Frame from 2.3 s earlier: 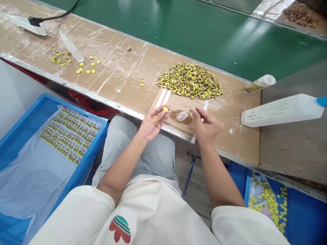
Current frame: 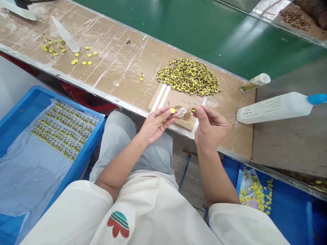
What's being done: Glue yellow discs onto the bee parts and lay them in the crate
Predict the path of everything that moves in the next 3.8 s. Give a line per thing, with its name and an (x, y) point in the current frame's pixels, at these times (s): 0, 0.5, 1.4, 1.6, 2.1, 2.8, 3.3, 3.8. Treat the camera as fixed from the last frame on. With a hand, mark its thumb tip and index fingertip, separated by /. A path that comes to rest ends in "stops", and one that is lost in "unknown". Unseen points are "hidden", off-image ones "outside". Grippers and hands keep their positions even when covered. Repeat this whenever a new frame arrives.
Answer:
yellow disc: (172, 110) (176, 114) (175, 114) (175, 115) (172, 113) (167, 111) (159, 108) (148, 104)
yellow and black bee part: (194, 110) (181, 113) (178, 114) (177, 115) (174, 114) (169, 111) (160, 108) (149, 104)
handful of yellow discs: (160, 125) (163, 128) (161, 125) (160, 122) (157, 121) (153, 119) (145, 118) (135, 115)
left hand: (170, 112)/(173, 107) (175, 116)/(178, 110) (174, 116)/(176, 112) (173, 116)/(176, 112) (173, 116)/(174, 112) (169, 114)/(166, 113) (160, 110)/(158, 108) (149, 106)/(148, 103)
right hand: (198, 109)/(201, 107) (186, 114)/(190, 109) (182, 116)/(186, 111) (182, 116)/(185, 112) (177, 115)/(180, 112) (172, 110)/(175, 107) (163, 107)/(165, 105) (152, 103)/(154, 101)

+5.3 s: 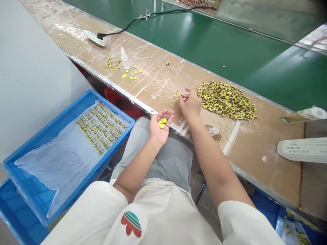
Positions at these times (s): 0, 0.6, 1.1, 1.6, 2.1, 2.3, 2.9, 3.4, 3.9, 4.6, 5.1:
yellow disc: (165, 120) (163, 120) (170, 122) (177, 126) (181, 123) (186, 123) (196, 132) (195, 129) (191, 123) stops
handful of yellow discs: (161, 125) (160, 124) (166, 126) (171, 129) (174, 130) (175, 131) (182, 139) (182, 138) (179, 134) stops
left hand: (161, 113)/(166, 111) (158, 113)/(165, 110) (164, 114)/(175, 111) (172, 117)/(182, 115) (177, 120)/(185, 116) (180, 120)/(189, 117) (194, 130)/(199, 127) (191, 129)/(196, 125) (189, 126)/(192, 120) stops
right hand: (180, 96)/(185, 89) (179, 98)/(182, 93) (171, 125)/(171, 118) (177, 128)/(175, 120) (181, 126)/(188, 115) (185, 127)/(195, 116) (194, 139)/(199, 127) (208, 133)/(212, 124) (225, 115)/(226, 113) (227, 116)/(227, 116) (237, 121)/(235, 120)

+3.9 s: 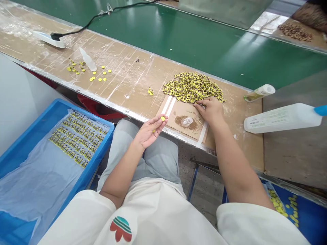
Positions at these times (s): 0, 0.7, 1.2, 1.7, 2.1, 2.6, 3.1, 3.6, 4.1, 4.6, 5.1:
yellow disc: (163, 118) (163, 118) (163, 118) (164, 118) (166, 118) (168, 119) (168, 120) (168, 120) (168, 120) (171, 122) (177, 126)
yellow and black bee part: hidden hidden (204, 107) (196, 112) (200, 112) (195, 119) (192, 120) (195, 120) (192, 121) (199, 121) (182, 126)
handful of yellow discs: (154, 131) (154, 131) (155, 130) (156, 131) (157, 131) (159, 132) (158, 132) (158, 133) (158, 132) (161, 134) (165, 138)
left hand: (162, 121)/(164, 115) (162, 120)/(163, 115) (162, 120)/(164, 115) (164, 120)/(165, 116) (165, 121)/(167, 116) (167, 122)/(168, 116) (166, 122)/(167, 116) (166, 122)/(168, 117) (167, 122)/(168, 117) (170, 123)/(171, 118) (175, 127)/(178, 123)
right hand: (196, 105)/(197, 103) (197, 106)/(198, 105) (206, 109)/(204, 108) (198, 113)/(198, 112) (201, 114)/(200, 110) (199, 122)/(199, 118) (195, 122)/(194, 119) (197, 122)/(197, 118) (194, 123)/(194, 119) (203, 121)/(206, 119) (186, 127)/(189, 123)

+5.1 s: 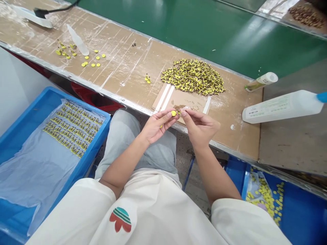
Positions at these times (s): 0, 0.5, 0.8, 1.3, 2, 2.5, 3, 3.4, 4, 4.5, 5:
yellow disc: (174, 113) (174, 113) (173, 113) (173, 114) (169, 112) (164, 109) (155, 107) (147, 101) (152, 85) stops
yellow and black bee part: (179, 113) (178, 113) (176, 113) (174, 114) (171, 112) (166, 109) (156, 107) (148, 102) (153, 82) stops
handful of yellow discs: (161, 126) (161, 126) (160, 126) (159, 123) (157, 119) (152, 116) (142, 114) (135, 111) (131, 113) (131, 113) (135, 115)
left hand: (172, 114)/(175, 110) (172, 115)/(174, 110) (171, 115)/(173, 110) (170, 115)/(172, 111) (170, 115)/(170, 111) (164, 113)/(162, 111) (154, 109)/(152, 108) (145, 104)/(144, 102) (125, 99)/(137, 95) (126, 100)/(137, 96) (130, 101)/(141, 98)
right hand: (183, 114)/(187, 109) (182, 114)/(185, 110) (179, 115)/(183, 110) (177, 115)/(180, 111) (174, 113)/(176, 109) (167, 110)/(169, 107) (156, 106)/(159, 103) (148, 100)/(151, 98) (151, 81)/(153, 80) (149, 84)/(153, 81) (141, 112)/(140, 107)

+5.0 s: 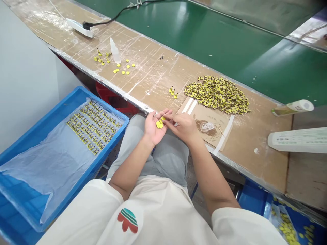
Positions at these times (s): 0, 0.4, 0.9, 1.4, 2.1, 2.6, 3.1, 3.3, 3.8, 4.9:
yellow disc: (163, 119) (174, 118) (180, 119) (178, 118) (181, 119) (185, 120) (187, 120) (188, 122) (188, 121) (186, 120)
yellow and black bee part: hidden hidden hidden hidden hidden hidden (230, 114) (228, 115) (219, 124) (216, 126)
handful of yellow discs: (159, 125) (163, 126) (171, 131) (170, 131) (173, 131) (175, 131) stops
left hand: (157, 110)/(168, 108) (168, 114)/(174, 112) (181, 120)/(182, 116) (179, 119)/(180, 115) (182, 121)/(182, 115) (184, 121)/(185, 116) (186, 122)/(186, 116) (187, 122)/(188, 117) (187, 122)/(188, 117) (184, 122)/(184, 117)
right hand: (165, 122)/(164, 117) (177, 117)/(181, 111) (189, 119)/(190, 114) (228, 111)/(230, 111) (225, 114)/(226, 108) (225, 114)/(228, 113) (229, 117)/(229, 112) (230, 117)/(231, 115) (224, 127)/(225, 123) (220, 127)/(220, 124)

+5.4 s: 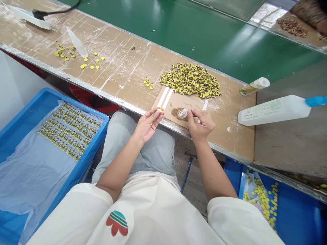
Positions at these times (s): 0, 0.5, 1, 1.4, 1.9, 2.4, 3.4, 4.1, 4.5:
yellow disc: (160, 110) (166, 113) (172, 118) (172, 118) (173, 119) (173, 119) (172, 121) (169, 118) (166, 115)
yellow and black bee part: (187, 112) (196, 111) (178, 117) (177, 118) (177, 119) (177, 119) (174, 120) (171, 118) (168, 115)
handful of yellow discs: (152, 125) (156, 127) (161, 131) (160, 131) (161, 131) (161, 132) hidden (156, 126) (154, 122)
left hand: (159, 112)/(160, 108) (165, 115)/(166, 111) (171, 118)/(175, 115) (171, 119)/(175, 115) (171, 119)/(175, 117) (172, 120)/(175, 118) (172, 121)/(175, 118) (171, 121)/(173, 116) (167, 118)/(165, 117)
right hand: (190, 113)/(189, 111) (200, 111)/(202, 109) (183, 118)/(186, 114) (181, 119)/(184, 114) (181, 119)/(185, 114) (181, 121)/(184, 116) (179, 122)/(182, 117) (174, 120)/(176, 116) (171, 116)/(173, 112)

